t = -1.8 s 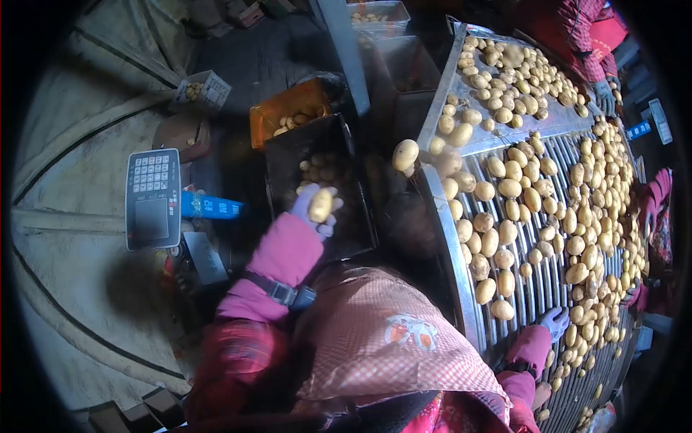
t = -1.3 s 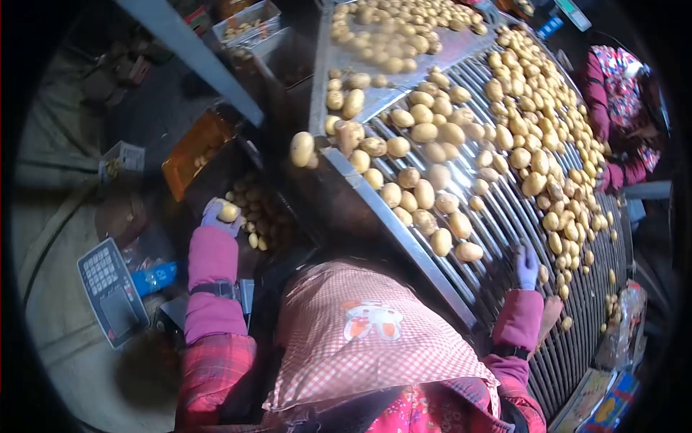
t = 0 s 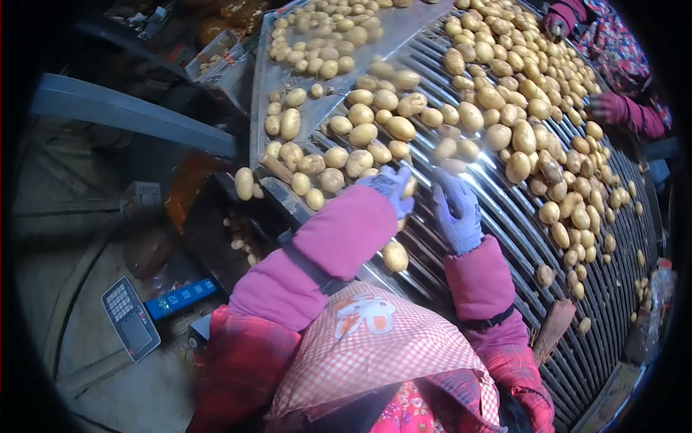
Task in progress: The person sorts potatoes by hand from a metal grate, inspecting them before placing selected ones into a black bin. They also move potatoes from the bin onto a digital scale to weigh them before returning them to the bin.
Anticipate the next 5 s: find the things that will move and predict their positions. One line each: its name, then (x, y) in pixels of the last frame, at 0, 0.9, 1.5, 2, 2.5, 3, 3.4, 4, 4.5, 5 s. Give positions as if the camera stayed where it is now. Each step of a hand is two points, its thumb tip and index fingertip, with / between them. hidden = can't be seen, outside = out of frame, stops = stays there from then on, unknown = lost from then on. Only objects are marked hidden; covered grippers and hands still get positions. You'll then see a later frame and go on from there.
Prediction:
smooth oval potato: hidden (335, 210) (326, 209) (326, 205) (319, 215) (339, 208) (339, 199) (315, 175) stops
large oval potato: hidden (383, 135) (330, 175) (330, 172) (326, 181) (361, 174) (355, 168) (310, 145) stops
round yellow potato: hidden hidden hidden hidden hidden hidden (338, 117) (338, 117) (336, 112) (308, 147)
left hand: (412, 197)/(412, 166) (325, 176)/(357, 175) (306, 165)/(342, 166) (307, 168)/(340, 168) (299, 170)/(344, 178) (338, 155)/(378, 166) (335, 150)/(368, 168) (296, 134)/(324, 134) (294, 136)/(326, 133) (293, 134)/(324, 125)
right hand: (436, 192)/(437, 170) (385, 126)/(376, 118) (353, 203)/(342, 185) (409, 212)/(403, 188) (380, 187)/(377, 172) (357, 185)/(355, 151) (387, 148)/(387, 125) (353, 160)/(352, 134) (354, 121)/(346, 106) (378, 96)/(385, 80)

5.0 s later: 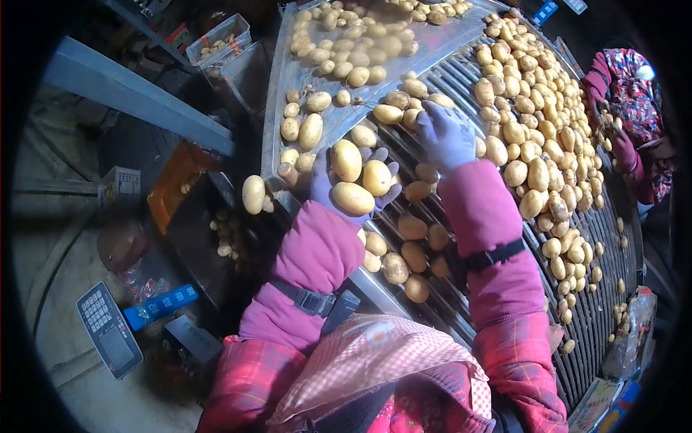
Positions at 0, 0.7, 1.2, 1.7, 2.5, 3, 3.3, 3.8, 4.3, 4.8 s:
large oval potato: (346, 160) (356, 164) (356, 165) (368, 166) hidden hidden hidden hidden hidden hidden
round yellow potato: (376, 178) (387, 193) (379, 200) (381, 207) hidden hidden hidden hidden hidden hidden
left hand: (328, 148)/(365, 143) (340, 147)/(380, 141) (341, 143)/(368, 133) (346, 163)/(370, 147) (213, 280)/(211, 274) (181, 130)/(199, 125) (303, 192)/(314, 167) (428, 312)/(455, 294) (402, 253)/(408, 237) (373, 248)/(376, 228)
right hand: (418, 118)/(426, 102) (412, 146)/(398, 136) (394, 191)/(391, 164) (399, 181)/(398, 148) (336, 226)/(332, 202) (508, 249)/(523, 241) stops

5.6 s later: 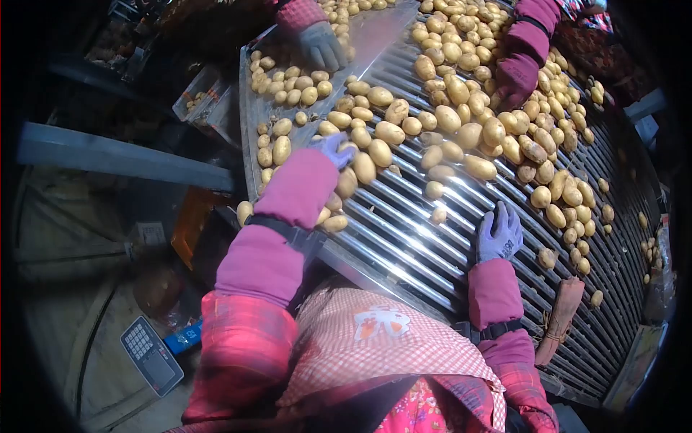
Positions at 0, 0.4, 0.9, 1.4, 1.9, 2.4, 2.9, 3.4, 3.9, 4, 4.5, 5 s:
round yellow potato: hidden (402, 167) (407, 171) (210, 223) hidden hidden hidden hidden hidden hidden hidden hidden
long yellow potato: (281, 150) (281, 150) (281, 150) (281, 150) (281, 150) (279, 125) (233, 266) hidden hidden hidden hidden hidden
rough brown-patched potato: hidden hidden hidden (351, 176) (351, 176) (351, 176) (351, 176) (351, 176) (351, 176) (356, 178) (378, 202) (367, 184)
small tan potato: hidden hidden hidden hidden hidden hidden hidden hidden hidden hidden (359, 227) (350, 210)
left hand: (356, 156)/(353, 144) (398, 149)/(400, 125) (402, 186)/(408, 156) (232, 226)/(205, 213) (272, 155)/(268, 136) (281, 141)/(282, 114) (226, 256)/(227, 250) (333, 218)/(334, 202) (345, 192)/(347, 168) (351, 189)/(355, 165) (371, 194)/(386, 194) (353, 168)/(379, 178)
right hand: (489, 215)/(501, 202) (489, 215)/(501, 203) (490, 214)/(501, 203) (490, 213)/(502, 202) (491, 213)/(502, 202) (490, 213)/(502, 202) (491, 213)/(503, 202) (491, 213)/(502, 202) (490, 213)/(502, 202) (490, 213)/(503, 202) (490, 214)/(502, 203) (416, 190)/(432, 174)

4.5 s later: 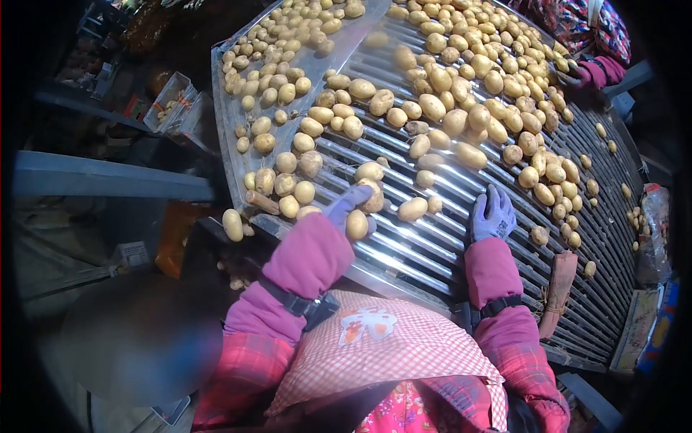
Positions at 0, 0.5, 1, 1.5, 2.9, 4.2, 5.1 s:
rough brown-patched potato: (371, 196) (358, 179) (343, 175) (345, 177) (341, 178) (336, 181) (333, 178)
small tan potato: (356, 224) (344, 207) (349, 201) (352, 207) (346, 204) stops
left hand: (367, 189)/(379, 187) (344, 163)/(372, 171) (317, 164)/(359, 160) (317, 162)/(367, 161) (324, 160)/(358, 157) (318, 155)/(358, 156) (319, 157)/(356, 153)
right hand: (482, 197)/(492, 186) (409, 180)/(422, 163) (398, 180)/(406, 172) (423, 161)/(429, 146) (416, 136)/(415, 119) (454, 94)/(460, 82) (453, 143)/(456, 120)

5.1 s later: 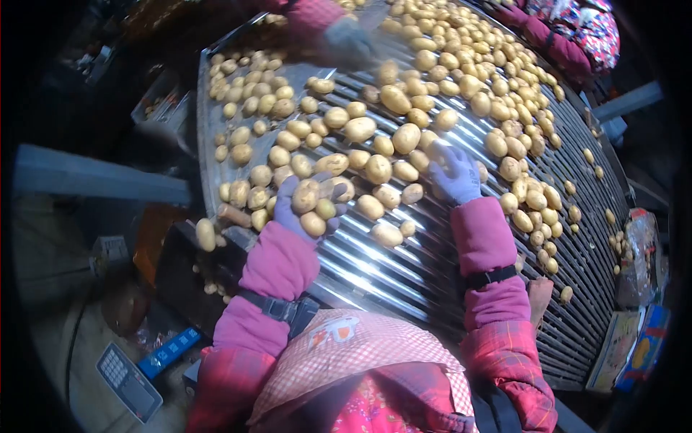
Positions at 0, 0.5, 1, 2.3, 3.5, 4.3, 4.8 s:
pink-wrapped hand brush: (538, 298) (538, 298) (538, 298) (536, 299) (506, 182) (418, 230) (572, 208)
rough brown-patched potato: (306, 196) (309, 204) (126, 184) hidden hidden hidden hidden
small tan potato: (313, 224) (315, 236) (142, 200) hidden hidden hidden hidden
small greenish potato: (324, 209) (329, 220) (143, 179) hidden hidden hidden hidden
left hand: (291, 175)/(329, 173) (291, 200)/(318, 187) (107, 182)/(127, 158) (350, 258)/(355, 228) (355, 256)/(344, 217) stops
right hand: (431, 167)/(437, 142) (438, 198)/(446, 185) (428, 203)/(437, 188) (521, 321)/(543, 305) (508, 214)/(508, 184) (414, 266)/(423, 232) (564, 208)/(569, 210)

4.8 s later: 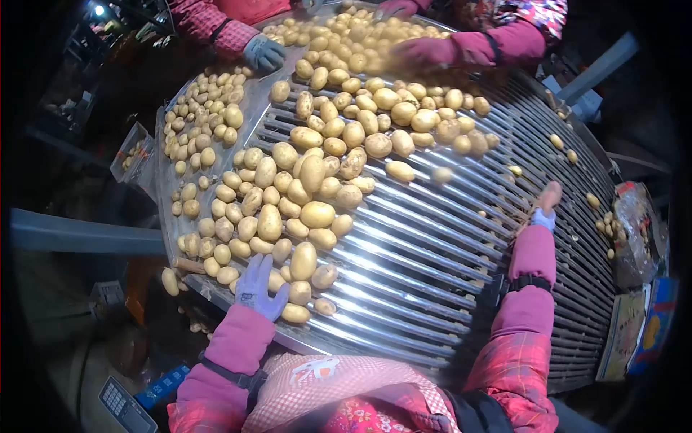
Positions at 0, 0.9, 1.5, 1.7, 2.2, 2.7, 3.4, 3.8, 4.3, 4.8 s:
pink-wrapped hand brush: (546, 202) (368, 208) (464, 231) stops
left hand: (286, 290)/(269, 258) (281, 283)/(266, 260) (279, 241)/(269, 215) (288, 229)/(278, 202) (274, 196)/(271, 178) (301, 170)/(296, 147) (338, 265)/(332, 232) (340, 245)/(327, 215) (334, 243)/(342, 225) (339, 238)/(342, 228)
right hand: (537, 203)/(544, 204) (380, 232)/(383, 202) (452, 252)/(473, 233) (452, 252)/(473, 233) (452, 254)/(472, 235) stops

